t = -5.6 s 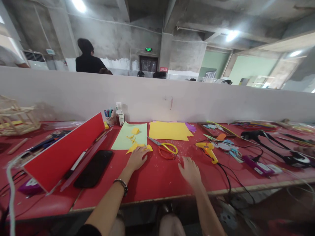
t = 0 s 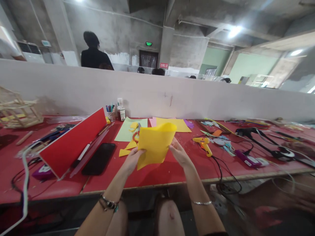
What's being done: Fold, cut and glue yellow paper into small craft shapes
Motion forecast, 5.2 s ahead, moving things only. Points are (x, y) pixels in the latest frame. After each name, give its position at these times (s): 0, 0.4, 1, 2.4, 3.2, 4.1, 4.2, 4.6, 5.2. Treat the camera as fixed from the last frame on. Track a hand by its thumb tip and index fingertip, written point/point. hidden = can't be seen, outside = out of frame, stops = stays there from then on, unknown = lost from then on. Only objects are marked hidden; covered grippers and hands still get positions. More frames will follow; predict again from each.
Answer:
yellow paper sheet: (156, 145) (155, 151) (157, 150) (143, 168) (144, 161) (147, 159) (147, 159) (145, 163) (148, 170)
left hand: (148, 148)/(147, 149) (149, 148)/(150, 149) (153, 150)/(152, 152) (144, 155)/(146, 152) (144, 140)/(142, 144) (140, 142)/(138, 145) (140, 142)/(137, 145) (142, 145)/(141, 147) (151, 149)/(147, 151)
right hand: (169, 146)/(165, 134) (161, 147)/(161, 143) (163, 146)/(163, 143) (158, 137)/(162, 144) (160, 136)/(159, 142) (163, 134)/(167, 143) (164, 135)/(166, 143) (163, 142)/(161, 134) (155, 147)/(154, 150)

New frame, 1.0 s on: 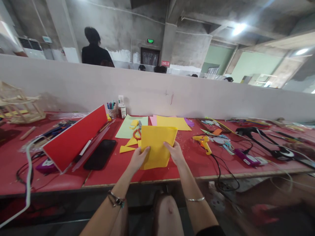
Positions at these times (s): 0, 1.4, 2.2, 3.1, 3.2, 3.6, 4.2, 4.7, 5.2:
yellow paper sheet: (157, 147) (144, 164) (145, 157) (147, 156) (147, 156) (145, 160) (148, 166) (154, 161) (155, 159)
left hand: (153, 147)/(152, 149) (144, 151)/(147, 148) (145, 137)/(142, 141) (141, 139)/(138, 142) (141, 139)/(138, 142) (143, 142)/(141, 144) (151, 146)/(147, 148) (151, 146)/(149, 150) (149, 151)/(152, 146)
right hand: (163, 143)/(163, 141) (159, 134)/(163, 141) (160, 133)/(159, 139) (163, 132)/(167, 141) (164, 132)/(166, 140) (163, 140)/(161, 132) (155, 144)/(154, 147) (159, 144)/(157, 147) (161, 144)/(159, 147)

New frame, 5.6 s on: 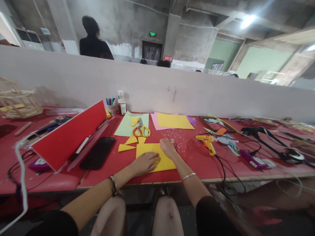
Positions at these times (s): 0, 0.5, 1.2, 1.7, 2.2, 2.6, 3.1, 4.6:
yellow paper sheet: (157, 157) (157, 154) (159, 145) (159, 145) (159, 146) (158, 148) (157, 150) (156, 157)
left hand: (155, 165)/(160, 160) (143, 156)/(140, 144) (149, 136)/(147, 141) (150, 136)/(149, 141) (150, 135)/(149, 140) (147, 136)/(145, 142) (144, 138)/(140, 146) (145, 144)/(143, 151)
right hand: (162, 143)/(160, 145) (165, 141)/(162, 143) (164, 129)/(161, 131) (158, 127)/(157, 132) (158, 127)/(158, 133) (159, 130)/(159, 135) (160, 134)/(157, 135) (158, 142)/(158, 146)

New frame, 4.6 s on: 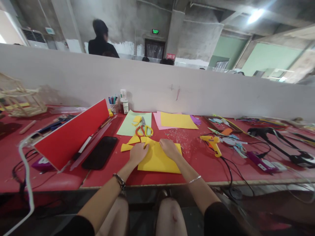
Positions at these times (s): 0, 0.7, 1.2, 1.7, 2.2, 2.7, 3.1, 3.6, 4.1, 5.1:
left hand: (147, 144)/(146, 151) (163, 165)/(166, 156) (163, 182)/(168, 168) (152, 192)/(158, 171) (138, 181)/(144, 176) (154, 168)/(156, 158) (149, 170)/(155, 157) (148, 173)/(155, 156) stops
right hand: (160, 142)/(160, 146) (159, 143)/(159, 145) (159, 142)/(159, 145) (159, 143)/(159, 145) (159, 143)/(159, 145) (159, 143)/(158, 144) (159, 144)/(158, 144) (159, 143)/(157, 143) (154, 181)/(150, 173) (192, 164)/(189, 167)

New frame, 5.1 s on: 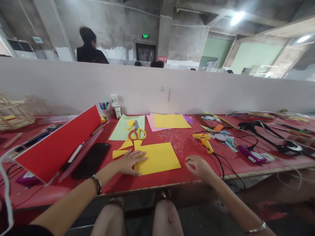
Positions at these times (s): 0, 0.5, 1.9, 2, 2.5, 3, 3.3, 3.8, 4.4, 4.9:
yellow paper sheet: (157, 158) (154, 158) (151, 155) (154, 159) (160, 172) (152, 173) (151, 172) (133, 166) (142, 160) (144, 159)
left hand: (140, 177)/(147, 159) (141, 176)/(147, 159) (137, 135)/(134, 138) (130, 138)/(126, 141) (150, 151)/(148, 149) (148, 149)/(142, 156) (148, 147)/(138, 153) (132, 144)/(127, 151) (138, 140)/(138, 142) (133, 135)/(130, 140)
right hand: (185, 163)/(182, 166) (164, 171)/(161, 160) (158, 138)/(167, 143) (161, 139)/(170, 144) (162, 148)/(167, 154) (152, 150)/(152, 154) (156, 147)/(156, 150) (180, 138)/(179, 143) (146, 144)/(149, 147) (152, 139)/(155, 146)

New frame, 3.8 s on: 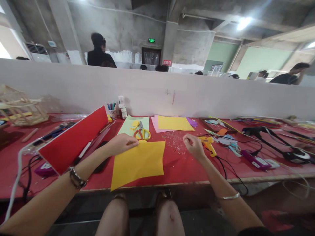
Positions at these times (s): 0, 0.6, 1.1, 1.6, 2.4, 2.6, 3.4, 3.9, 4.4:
yellow paper sheet: (139, 163) (147, 159) (149, 158) (150, 162) (149, 160) (148, 162) (144, 158) (140, 160) (148, 151)
left hand: (139, 143)/(134, 149) (145, 140)/(144, 142) (140, 134)/(137, 139) (135, 132)/(139, 137) (142, 142)/(134, 149) (141, 141)/(132, 148) (138, 142)/(129, 150) (146, 142)/(144, 144) (120, 128)/(120, 131)
right hand: (184, 139)/(183, 144) (152, 144)/(154, 147) (158, 139)/(159, 146) (159, 144)/(160, 150) (146, 142)/(145, 145) (154, 144)/(153, 147) (154, 146)/(152, 145) (147, 144)/(148, 149) (160, 139)/(161, 145)

